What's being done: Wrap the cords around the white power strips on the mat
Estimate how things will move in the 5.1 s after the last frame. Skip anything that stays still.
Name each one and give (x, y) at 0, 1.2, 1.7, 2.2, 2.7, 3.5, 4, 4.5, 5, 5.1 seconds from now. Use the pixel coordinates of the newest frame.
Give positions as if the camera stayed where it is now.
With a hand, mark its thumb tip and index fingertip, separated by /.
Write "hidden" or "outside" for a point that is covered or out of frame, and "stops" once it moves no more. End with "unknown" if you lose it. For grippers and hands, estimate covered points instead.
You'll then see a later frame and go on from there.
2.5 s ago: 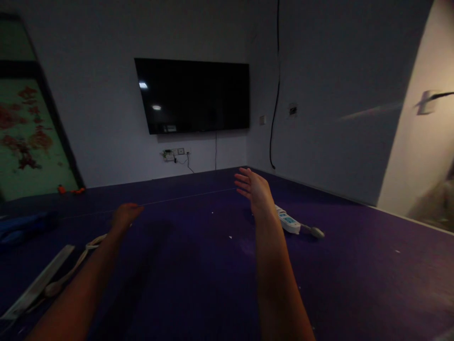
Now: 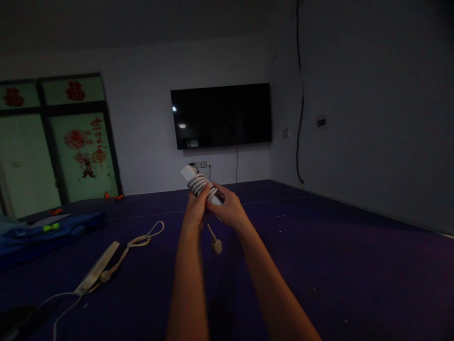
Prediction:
white power strip with blue sockets: (201, 186) (204, 199) (212, 199) (222, 204) (209, 203) (205, 202) (199, 201) (210, 195) (206, 188) (206, 188)
left hand: (211, 183)/(210, 183) (197, 179)/(207, 188) (203, 182)/(217, 184) (208, 187)/(222, 192) (209, 189)/(215, 190) (196, 186)/(212, 180) (187, 186)/(201, 177) (201, 185)/(211, 189) (226, 188)/(211, 182) (224, 187)/(208, 180)
right hand: (205, 204)/(208, 183) (237, 206)/(221, 192) (220, 200)/(214, 202) (228, 192)/(233, 191) (235, 188)/(239, 190) (239, 196)/(242, 196) (211, 198)/(208, 198) (215, 203)/(223, 183) (225, 194)/(224, 187) (223, 194)/(223, 187)

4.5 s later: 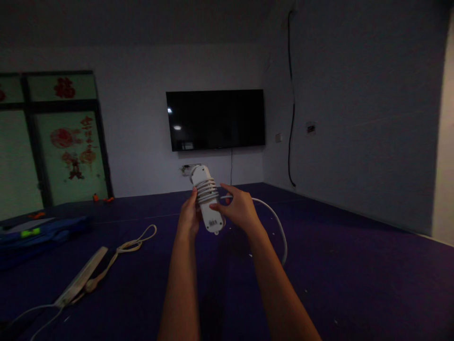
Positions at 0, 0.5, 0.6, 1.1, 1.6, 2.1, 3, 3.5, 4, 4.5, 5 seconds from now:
white power strip with blue sockets: (207, 198) (203, 191) (203, 191) (194, 198) (202, 205) (201, 205) (202, 188) (197, 202) (203, 203) (206, 204) (215, 202)
left hand: (198, 187)/(207, 191) (223, 190)/(208, 184) (221, 190)/(204, 183) (186, 187)/(196, 189) (196, 193)/(210, 195) (194, 194)/(209, 190) (213, 187)/(204, 187) (193, 189)/(202, 190) (190, 188)/(212, 186) (196, 188)/(214, 186) (208, 189)/(219, 194)
right hand: (211, 205)/(219, 185) (221, 196)/(220, 189) (219, 197)/(219, 190) (226, 189)/(223, 194) (232, 202)/(230, 206) (221, 192)/(215, 188) (217, 198)/(210, 187) (213, 195)/(215, 185) (231, 200)/(228, 200) (213, 200)/(209, 198) (219, 201)/(227, 185)

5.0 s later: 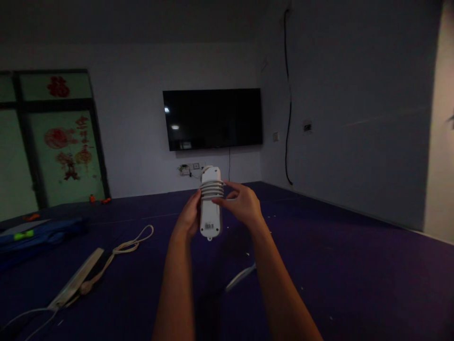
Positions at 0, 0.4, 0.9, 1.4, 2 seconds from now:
white power strip with blue sockets: (211, 201) (203, 196) (183, 202) (198, 202) (206, 194)
left hand: (203, 188)/(215, 193) (211, 185)/(204, 185) (165, 188)/(197, 179) (184, 184)/(206, 180) (196, 184)/(210, 187)
right hand: (214, 200)/(223, 184) (208, 200)/(211, 180) (228, 189)/(227, 182) (209, 192)/(207, 186) (213, 196)/(222, 181)

